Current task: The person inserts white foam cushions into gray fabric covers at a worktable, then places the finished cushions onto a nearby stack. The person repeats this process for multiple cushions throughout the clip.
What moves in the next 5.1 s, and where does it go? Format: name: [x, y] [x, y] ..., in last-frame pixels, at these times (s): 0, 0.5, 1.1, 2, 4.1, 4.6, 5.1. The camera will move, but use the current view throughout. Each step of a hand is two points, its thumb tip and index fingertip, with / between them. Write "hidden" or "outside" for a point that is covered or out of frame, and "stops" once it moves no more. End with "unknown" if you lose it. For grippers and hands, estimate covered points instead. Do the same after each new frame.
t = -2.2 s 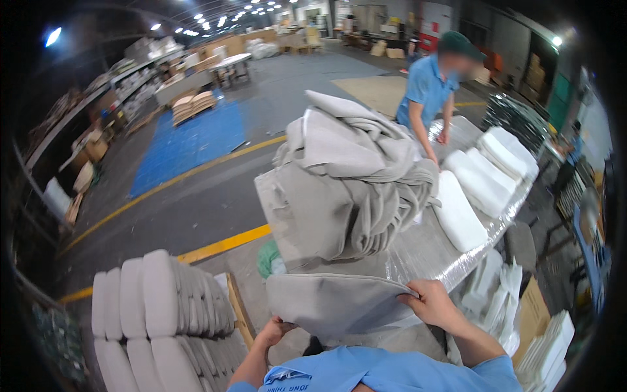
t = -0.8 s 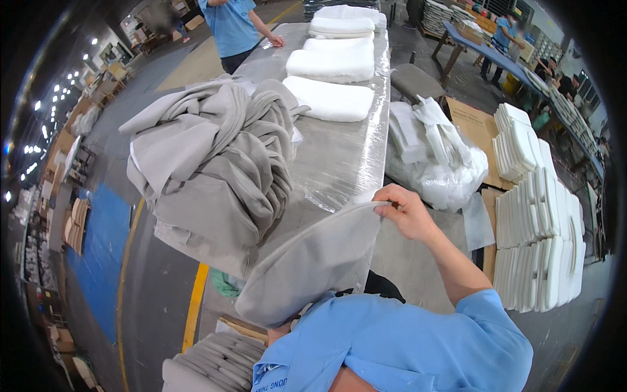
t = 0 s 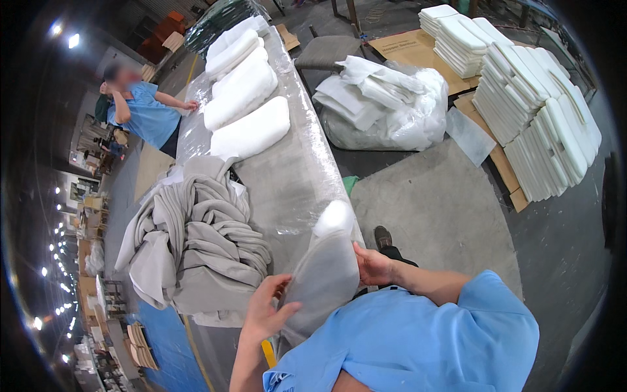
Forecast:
gray fabric cover with foam cushion: [321, 282] [329, 283] [329, 291] [318, 297] [315, 287] [316, 283] [316, 272]
left hand: [296, 293]/[290, 280] [305, 304]/[308, 295] [308, 279]/[314, 272] [329, 284]/[329, 276] [339, 257]/[324, 259] [338, 255]/[324, 255] [343, 234]/[338, 224]
right hand: [351, 244]/[333, 265] [342, 259]/[321, 276] [340, 267]/[340, 264] [348, 264]/[329, 272] [344, 256]/[357, 256] [345, 247]/[346, 249] [345, 231]/[346, 233]

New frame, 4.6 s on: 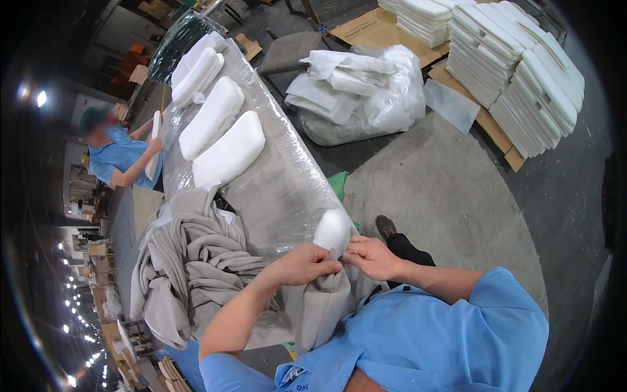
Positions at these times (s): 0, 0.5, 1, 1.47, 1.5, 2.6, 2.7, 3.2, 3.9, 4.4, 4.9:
gray fabric cover with foam cushion: [321, 299] [320, 288] [326, 265] [321, 255] [321, 254] [364, 273] [363, 271] [358, 277] [337, 305] [309, 223] [341, 290]
left hand: [338, 268]/[324, 269] [338, 245]/[332, 236] [341, 215]/[337, 219] [338, 198]/[340, 213] [337, 197]/[339, 213] [363, 211]/[362, 223] [356, 214]/[357, 225] [323, 256]/[324, 259] [308, 300]/[314, 299] [308, 255]/[286, 239] [330, 277]/[336, 274]
right hand: [343, 257]/[345, 258] [340, 241]/[342, 242] [345, 213]/[343, 216] [345, 205]/[345, 214] [344, 204]/[344, 214] [367, 223]/[361, 224] [367, 223]/[360, 224] [373, 221]/[367, 221] [362, 273]/[333, 283] [357, 239]/[345, 212] [365, 315]/[356, 300]

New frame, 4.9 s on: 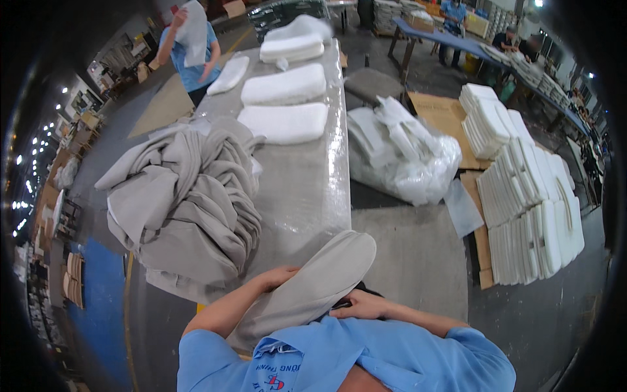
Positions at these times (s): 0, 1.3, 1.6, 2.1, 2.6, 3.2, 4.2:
gray fabric cover with foam cushion: [312, 286] [328, 298] [333, 296] [326, 287] [302, 282] [300, 272] [331, 288]
left hand: [305, 271]/[308, 273] [332, 262]/[327, 265] [332, 260]/[327, 261] [332, 250]/[334, 250] [319, 245]/[322, 243] [320, 238]/[329, 239] [341, 246]/[339, 250]
right hand: [330, 315]/[322, 301] [356, 260]/[353, 263] [341, 253]/[345, 253] [326, 236]/[328, 235] [341, 253]/[338, 253] [334, 257]/[336, 254] [367, 251]/[353, 253]

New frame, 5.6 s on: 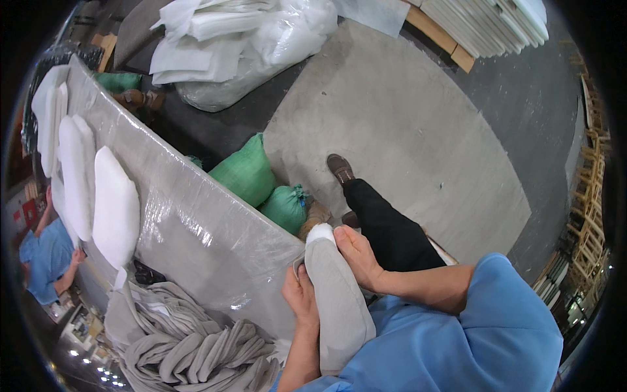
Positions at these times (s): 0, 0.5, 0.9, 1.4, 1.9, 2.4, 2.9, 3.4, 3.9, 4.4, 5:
gray fabric cover with foam cushion: [338, 297] [349, 300] [362, 298] [374, 304] [384, 301] [385, 301] [387, 284] [376, 286] [366, 298] [368, 293] [322, 318]
left hand: [302, 265]/[306, 262] [303, 261]/[305, 264] [317, 269]/[316, 269] [335, 269]/[331, 269] [361, 247]/[354, 252] [360, 247]/[353, 248] [356, 216]/[351, 225] [353, 222]/[347, 226] [380, 256]/[380, 233] [379, 242]/[377, 222] [292, 371]/[287, 355]
right hand: [336, 229]/[333, 244] [341, 237]/[337, 246] [333, 208]/[330, 210] [350, 246]/[348, 244] [370, 241]/[375, 236] [368, 238]/[376, 232] [361, 212]/[363, 213] [358, 232]/[357, 234] [390, 195]/[363, 197] [378, 194]/[352, 204] [351, 253]/[326, 220]

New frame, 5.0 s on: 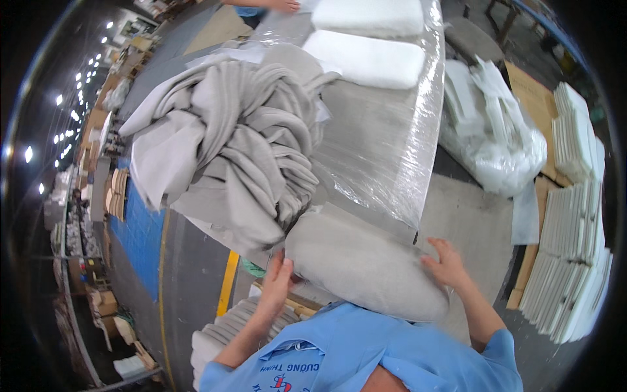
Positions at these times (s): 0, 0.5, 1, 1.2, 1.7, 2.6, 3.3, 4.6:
gray fabric cover with foam cushion: [362, 265] [432, 234] [358, 242] [358, 263] [357, 266] [371, 275] [380, 288] [381, 294]
left hand: [286, 259]/[291, 249] [393, 227]/[389, 208] [369, 234]/[379, 242] [357, 252]/[362, 258] [437, 240]/[425, 241] [430, 272]/[425, 269] [425, 264]/[416, 263] [384, 260]/[378, 257]
right hand: [422, 261]/[431, 236] [447, 247]/[457, 215] [428, 245]/[437, 231] [407, 256]/[406, 260] [396, 256]/[399, 259] [431, 269]/[422, 261] [417, 263]/[415, 261] [420, 262]/[417, 252]

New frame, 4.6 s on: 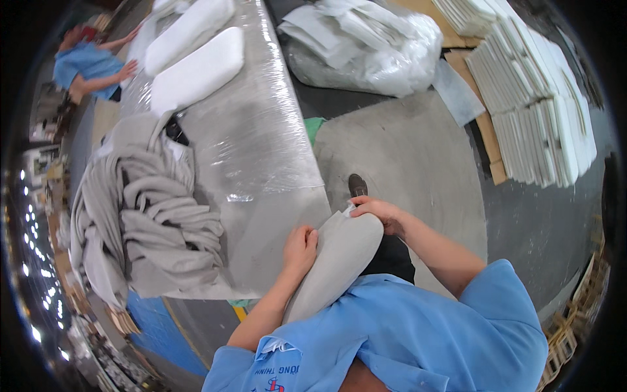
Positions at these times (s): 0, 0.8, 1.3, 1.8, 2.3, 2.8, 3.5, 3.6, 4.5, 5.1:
gray fabric cover with foam cushion: [335, 263] [315, 265] [316, 265] [304, 263] [299, 269] [253, 290] [296, 256] [308, 252] [310, 255] [303, 254]
left hand: [315, 232]/[311, 232] [270, 251]/[269, 253] [263, 269]/[266, 275] [268, 278]/[270, 283] [253, 282]/[250, 280] [220, 312]/[226, 292] [268, 242]/[271, 243] [285, 240]/[284, 244] [268, 240]/[267, 245] [278, 300]/[267, 303]
right hand: [348, 213]/[347, 203] [295, 227]/[300, 210] [290, 218]/[295, 210] [285, 210]/[287, 203] [279, 214]/[261, 202] [293, 271]/[256, 263] [319, 280]/[319, 260] [338, 281]/[338, 266] [276, 224]/[279, 220] [319, 217]/[340, 176]

